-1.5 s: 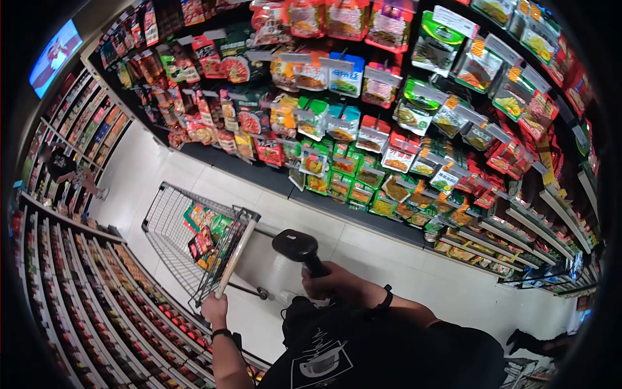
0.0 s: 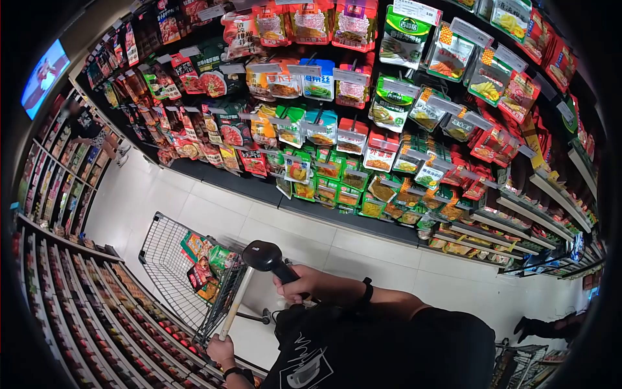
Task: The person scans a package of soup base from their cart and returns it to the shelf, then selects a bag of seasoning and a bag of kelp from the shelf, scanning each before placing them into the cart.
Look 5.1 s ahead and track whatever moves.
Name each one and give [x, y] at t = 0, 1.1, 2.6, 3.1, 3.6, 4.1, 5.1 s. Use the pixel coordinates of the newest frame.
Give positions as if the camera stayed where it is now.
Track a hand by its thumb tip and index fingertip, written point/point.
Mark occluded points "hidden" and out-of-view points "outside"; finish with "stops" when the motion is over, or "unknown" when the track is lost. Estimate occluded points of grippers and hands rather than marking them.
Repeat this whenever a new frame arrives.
wire shopping cart: [194, 272] [199, 268] [215, 233] stops
black handheld barcode scanner: [266, 259] [255, 269] [236, 258] [216, 251] [230, 231] [246, 217] [239, 232]
blue and white kelp bag: [317, 81] [317, 81] [317, 81] [317, 81] [316, 82] [316, 88] [318, 95]
left hand: [226, 338]/[220, 341] [243, 310]/[237, 313] [244, 262]/[249, 259] [224, 257]/[229, 257] [240, 234]/[240, 232] [258, 220]/[258, 219] [249, 234]/[250, 232]
right hand: [283, 295]/[283, 287] [274, 301]/[271, 296] [291, 172]/[294, 166] [315, 102]/[334, 92] [319, 98]/[336, 89] [313, 99]/[317, 97] [322, 94]/[321, 93]

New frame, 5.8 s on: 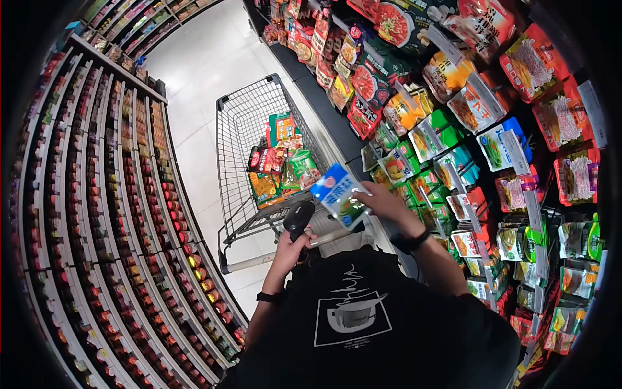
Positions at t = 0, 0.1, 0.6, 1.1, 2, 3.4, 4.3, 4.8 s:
wire shopping cart: [271, 163] [271, 163] [271, 163] [271, 163] [264, 159] [265, 148] [265, 120] [255, 118]
black handheld barcode scanner: [298, 220] [295, 222] [273, 226] [315, 201] [341, 198] [234, 228] [227, 187] [242, 196]
blue and white kelp bag: [340, 194] [319, 190] [284, 128] stops
left hand: [307, 232]/[309, 226] [304, 236]/[306, 229] [284, 234]/[292, 230] [328, 220]/[321, 207] [274, 261]/[266, 258] [251, 240]/[239, 231] [236, 198]/[230, 198] [251, 206]/[238, 179]
right hand: [354, 194]/[354, 192] [331, 187]/[332, 187] [320, 221]/[317, 208] [321, 239]/[317, 220] [336, 226]/[343, 212] [306, 240]/[291, 210] [332, 170]/[334, 166] [325, 165]/[327, 160]

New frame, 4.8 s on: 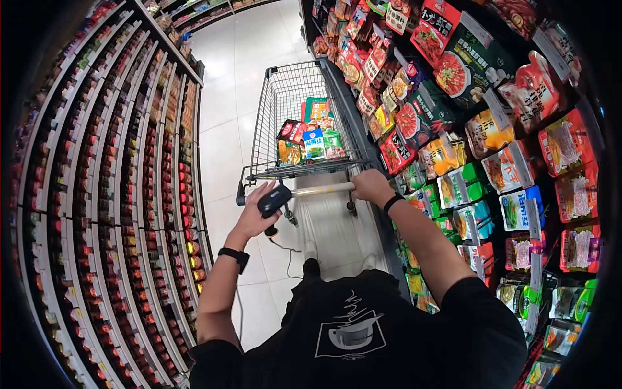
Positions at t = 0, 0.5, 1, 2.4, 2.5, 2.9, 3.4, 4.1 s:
wire shopping cart: [303, 128] [291, 117] [276, 105] [273, 59] [275, 53] [273, 43] [253, 34] [239, 27]
black handheld barcode scanner: [273, 201] [273, 204] [275, 197] [271, 140] [270, 135] [261, 118] [248, 97] [240, 74]
left hand: [280, 214]/[273, 184] [262, 212]/[261, 202] [264, 202]/[261, 195] [262, 144]/[260, 139] [261, 138]/[260, 134] [252, 120]/[251, 116] [240, 99]/[239, 97] [232, 78]/[232, 76]
right hand: [357, 191]/[360, 187] [351, 185]/[354, 179] [349, 173]/[352, 172] [338, 119]/[340, 118] [336, 112]/[338, 113] [324, 94]/[326, 96] [303, 75]/[307, 75] [290, 55]/[293, 56]

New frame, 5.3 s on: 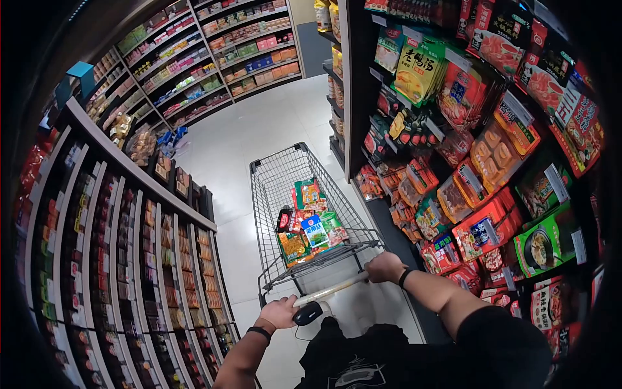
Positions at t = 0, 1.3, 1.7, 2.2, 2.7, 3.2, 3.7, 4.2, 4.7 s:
wire shopping cart: [301, 216] [294, 175] [297, 167] [286, 169] stops
black handheld barcode scanner: [307, 314] [283, 270] [278, 263] stops
left hand: [297, 318]/[294, 313] [273, 269]/[273, 266] [270, 262]/[270, 258] stops
right hand: [373, 275]/[375, 271] [352, 234]/[353, 232] [347, 228]/[348, 229] [336, 229]/[340, 229] [338, 230]/[339, 231] [341, 230]/[341, 231] [340, 230]/[341, 231] [341, 229]/[342, 230] [336, 236]/[340, 234]

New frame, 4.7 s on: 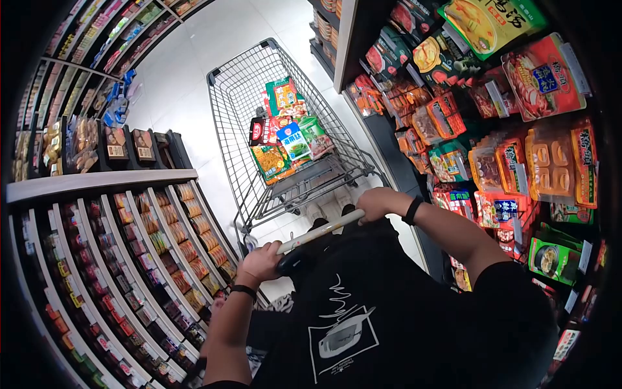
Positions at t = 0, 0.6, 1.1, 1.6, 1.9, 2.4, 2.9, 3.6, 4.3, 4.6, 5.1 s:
wire shopping cart: [281, 130] [280, 133] [281, 135] [281, 134] [281, 137] [282, 136] [285, 143] [283, 134] [287, 136] [278, 134] [278, 134]
black handheld barcode scanner: [291, 263] [294, 266] [295, 267] [298, 268] [298, 267] [298, 266] [299, 265] [294, 261] [298, 263] [292, 255] [277, 259]
blue and white kelp bag: [294, 142] [294, 142] [293, 143] [295, 151] [270, 161] [278, 162] stops
green-topped clear seasoning bag: [316, 137] [316, 137] [316, 137] [316, 137] [316, 137] [310, 137] [313, 134] [317, 127] [373, 120] [396, 125] [379, 148]
left hand: [282, 266]/[281, 261] [282, 269]/[281, 263] [284, 265]/[283, 262] [286, 268]/[284, 262] [288, 268]/[286, 262] [286, 264]/[284, 261] [286, 263]/[284, 259] [284, 261]/[281, 256] [298, 275]/[299, 248] [300, 267]/[293, 252] [297, 268]/[297, 265]
right hand: [362, 226]/[365, 216] [311, 138]/[313, 143] [301, 146]/[299, 143] [299, 142]/[299, 141] [281, 150]/[276, 148] [315, 152]/[308, 150] [313, 149]/[311, 146] [312, 130]/[324, 126] [387, 160]/[396, 111] [408, 168]/[425, 121] [402, 202]/[403, 139]

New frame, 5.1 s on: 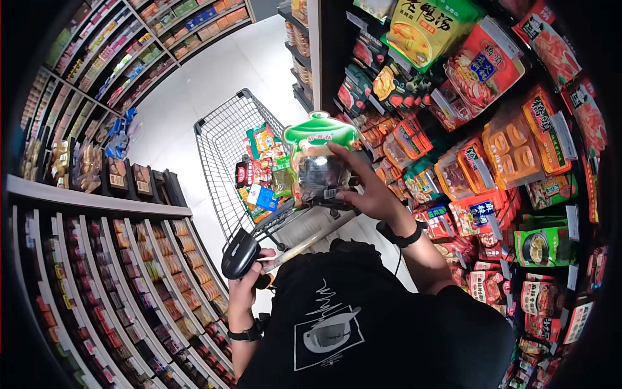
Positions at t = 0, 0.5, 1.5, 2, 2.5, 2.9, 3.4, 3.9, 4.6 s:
black handheld barcode scanner: [241, 256] [231, 224] [208, 227] [205, 256] [209, 268] [211, 266] [247, 231] [260, 216] [384, 119]
green-topped clear seasoning bag: [323, 161] [271, 236] [311, 177] [295, 158] [270, 166] [273, 173] [281, 175] stops
left hand: [258, 264]/[259, 263] [256, 233]/[260, 219] [237, 229]/[232, 232] [227, 261]/[224, 264] [231, 270]/[229, 271] [234, 268]/[234, 270] [273, 261]/[259, 236] [283, 259]/[254, 225] [253, 291]/[251, 293]
right hand: [340, 200]/[331, 146] [304, 253]/[273, 213] [326, 179]/[319, 176] [296, 168]/[300, 156] [270, 163]/[274, 160] [280, 168]/[286, 153] [271, 258]/[265, 252] [264, 244]/[264, 244] [394, 107]/[378, 114]

